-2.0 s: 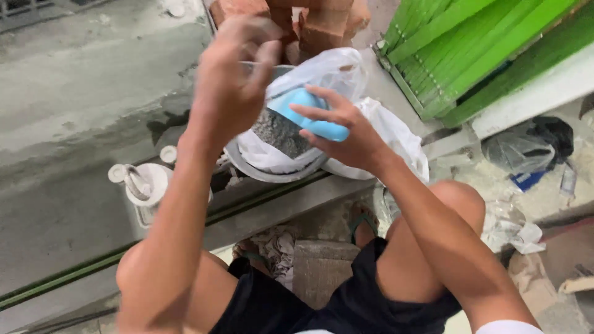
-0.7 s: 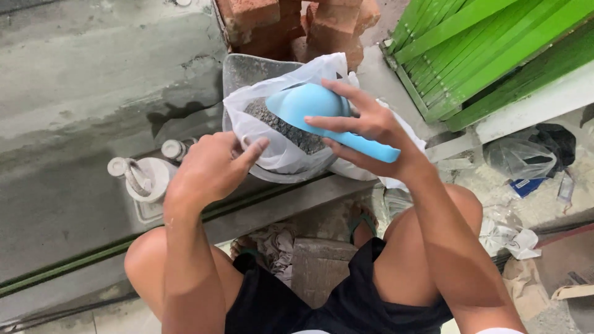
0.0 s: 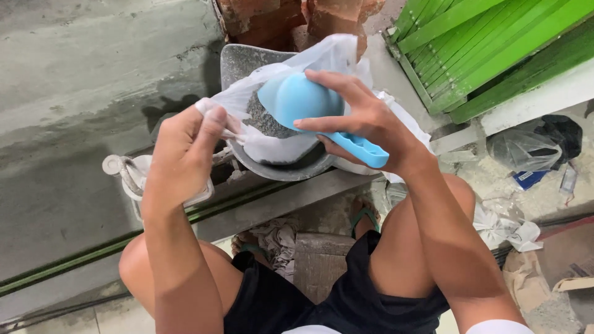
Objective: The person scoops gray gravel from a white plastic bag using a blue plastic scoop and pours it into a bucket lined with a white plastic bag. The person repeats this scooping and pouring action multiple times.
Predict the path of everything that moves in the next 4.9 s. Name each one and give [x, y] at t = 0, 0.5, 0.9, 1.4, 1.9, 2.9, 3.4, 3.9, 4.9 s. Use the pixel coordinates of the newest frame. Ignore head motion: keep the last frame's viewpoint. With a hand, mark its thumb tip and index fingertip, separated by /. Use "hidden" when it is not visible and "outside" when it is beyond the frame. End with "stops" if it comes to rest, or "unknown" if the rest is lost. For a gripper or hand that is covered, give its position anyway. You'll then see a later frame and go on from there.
blue plastic scoop: [311, 109] [366, 88] [473, 64] [442, 160] [399, 164] [410, 115] [398, 114] [388, 117] [437, 130]
translucent white plastic bag: [278, 116] [286, 130] [291, 112] stops
opaque white plastic bag: [394, 135] [394, 135] [394, 135] [375, 145] [373, 132] [402, 120] [419, 127] [423, 125] [411, 141]
left hand: [220, 109]/[239, 130] [239, 115]/[224, 152] [394, 198]/[379, 182] [405, 115]/[416, 102] [357, 113]/[358, 116] [385, 76]/[369, 76] [386, 86]/[378, 94] [373, 107]/[377, 94] [374, 95]/[386, 89]
right hand: [322, 134]/[300, 128] [405, 85]/[398, 49] [550, 89]/[529, 63] [463, 176]/[472, 173] [417, 181]/[422, 174] [402, 123]/[401, 112] [394, 120]/[396, 108] [388, 117]/[392, 107] [467, 142]/[462, 132]

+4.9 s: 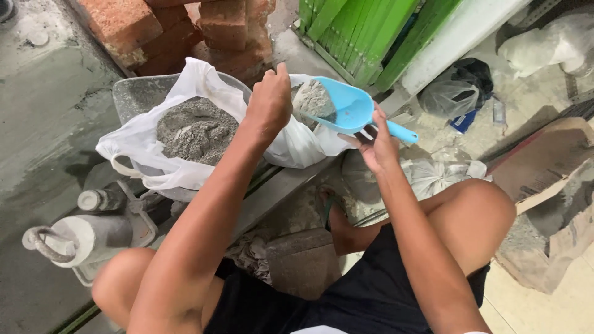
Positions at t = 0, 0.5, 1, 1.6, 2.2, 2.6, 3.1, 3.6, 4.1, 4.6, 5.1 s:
blue plastic scoop: [348, 109] [361, 85] [275, 129] [184, 135] [184, 144] [206, 157] [190, 145] [180, 129] [172, 120] [182, 117] [333, 52]
translucent white plastic bag: [190, 130] [190, 130] [181, 148] [153, 166] [143, 153] [184, 129] [157, 146] [166, 152] [144, 149] [179, 144] [189, 131]
opaque white plastic bag: [311, 130] [235, 135] stops
left hand: [274, 95]/[283, 86] [239, 78]/[245, 58] [132, 143]/[118, 164] [84, 150]/[103, 144] [144, 66]/[165, 28] [190, 59]/[190, 66] [120, 115]/[55, 112] [135, 157]/[159, 192] [84, 172]/[118, 201] [145, 178]/[156, 215] [257, 186]/[246, 182]
right hand: [374, 112]/[371, 103] [407, 87]/[393, 84] [325, 127]/[308, 109] [191, 137]/[181, 107] [215, 161]/[181, 169] [237, 173]/[207, 178] [218, 165]/[183, 169] [211, 148]/[176, 144] [197, 136]/[171, 118] [212, 135]/[188, 113] [394, 59]/[385, 28]

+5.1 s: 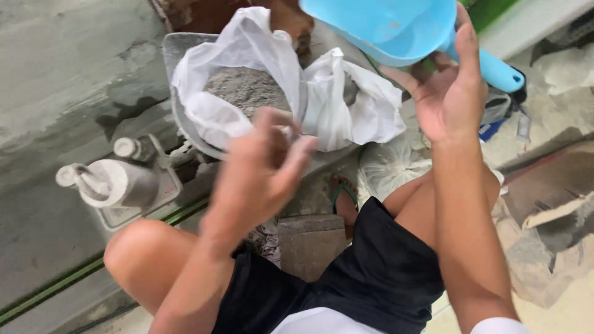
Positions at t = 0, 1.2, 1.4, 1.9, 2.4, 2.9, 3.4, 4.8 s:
blue plastic scoop: [399, 26] [347, 90] [346, 97] [343, 103] [358, 110] [395, 109] [417, 88] [241, 81]
opaque white plastic bag: [348, 102] [376, 84] [372, 82] [368, 76] [364, 81] [350, 93] stops
left hand: [313, 143]/[302, 138] [326, 109]/[334, 81] [328, 109]/[332, 77] [343, 107]/[347, 69] [350, 97]/[348, 87] [344, 110]/[339, 106] [326, 117]/[314, 65] [219, 11]/outside
right hand: [466, 36]/[454, 9] [343, 104]/[339, 92] [339, 107]/[337, 95] [341, 100]/[342, 92] [376, 111]/[377, 106] [430, 119]/[426, 109] [484, 97]/[462, 84] [239, 93]/[231, 52]

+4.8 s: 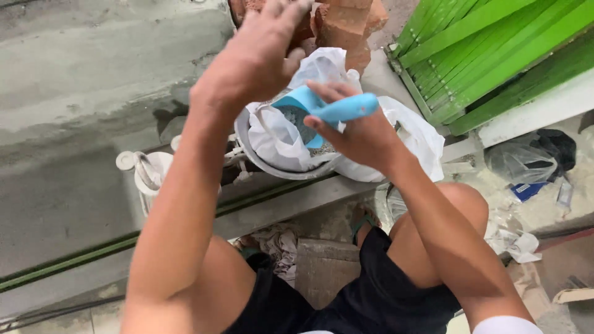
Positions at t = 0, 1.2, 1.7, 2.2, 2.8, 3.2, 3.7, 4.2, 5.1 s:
blue plastic scoop: [311, 111] [325, 108] [325, 100] [342, 93] [428, 69] [473, 102] [429, 158] [413, 156] [390, 151]
translucent white plastic bag: [288, 125] [302, 123] [300, 113] [300, 120] [310, 118] stops
opaque white plastic bag: [404, 139] [404, 139] [404, 139] [404, 139] [404, 139] [404, 139] [405, 138] [424, 136] [397, 142]
left hand: [305, 48]/outside [275, 165]/[255, 175] [272, 124]/[277, 127] [289, 156]/[282, 148] [423, 193]/[419, 180] [385, 195]/[393, 167] [395, 152]/[368, 151] [406, 180]/[391, 174] [363, 127]/[365, 131]
right hand: [308, 122]/[307, 84] [324, 133]/[306, 108] [329, 127]/[312, 100] [358, 108]/[355, 62] [483, 82]/[475, 58] [514, 111]/[528, 89] [442, 157]/[451, 139] [398, 154]/[410, 139] [387, 151]/[396, 132]

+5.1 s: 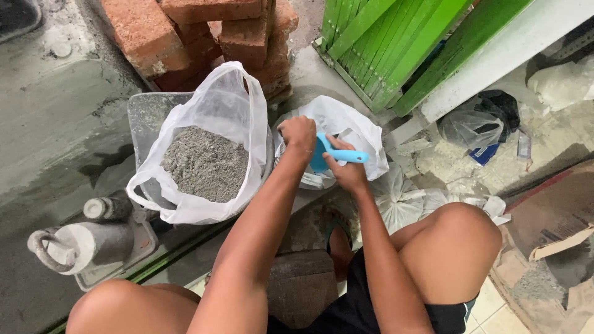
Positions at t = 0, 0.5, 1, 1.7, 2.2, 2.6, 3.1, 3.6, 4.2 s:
blue plastic scoop: [327, 154] [353, 132] [323, 138] [323, 147] [327, 140] [330, 138] [351, 144] [378, 128] [330, 138]
opaque white plastic bag: [336, 141] [334, 144] [341, 145] [336, 143] [334, 144] [332, 148] [329, 157] [274, 147] [274, 147]
left hand: [303, 129]/[307, 133] [307, 109]/[310, 113] [305, 112]/[306, 112] [315, 128]/[310, 116] [313, 128]/[310, 117] [305, 117]/[305, 107] [293, 118]/[294, 107] [303, 139]/[314, 105] [162, 182]/[140, 178]
right hand: [323, 154]/[328, 133] [343, 138]/[347, 121] [311, 147]/[310, 137] [309, 143]/[309, 137] [323, 135]/[329, 133] [335, 135]/[341, 128] [373, 146]/[376, 138] [424, 137]/[410, 132] [395, 153]/[373, 129]

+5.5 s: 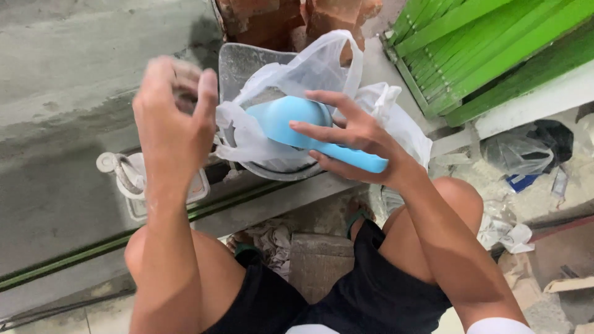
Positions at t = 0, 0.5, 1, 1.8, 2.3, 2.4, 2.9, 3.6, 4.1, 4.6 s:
blue plastic scoop: [302, 126] [316, 129] [299, 134] [288, 106] [287, 118] [293, 116] [358, 63] [468, 139] [434, 148] [409, 123]
opaque white plastic bag: [390, 125] [390, 125] [390, 125] [390, 125] [390, 125] [390, 125] [390, 125] [378, 138] [366, 135] [394, 125]
left hand: [207, 73]/[201, 86] [275, 92]/[255, 85] [229, 61]/[222, 70] [193, 77]/[197, 119] [199, 80]/[205, 123] [202, 81]/[207, 122] [209, 24]/[206, 40] [387, 139]/[387, 134] [365, 104]/[364, 105] [396, 62]/[398, 64]
right hand: [316, 152]/[296, 130] [328, 154]/[310, 134] [315, 155]/[291, 143] [302, 127]/[281, 104] [301, 141]/[274, 129] [307, 139]/[285, 125] [422, 69]/[409, 39] [502, 159]/[508, 154] [463, 152]/[460, 143] [400, 135]/[406, 120]

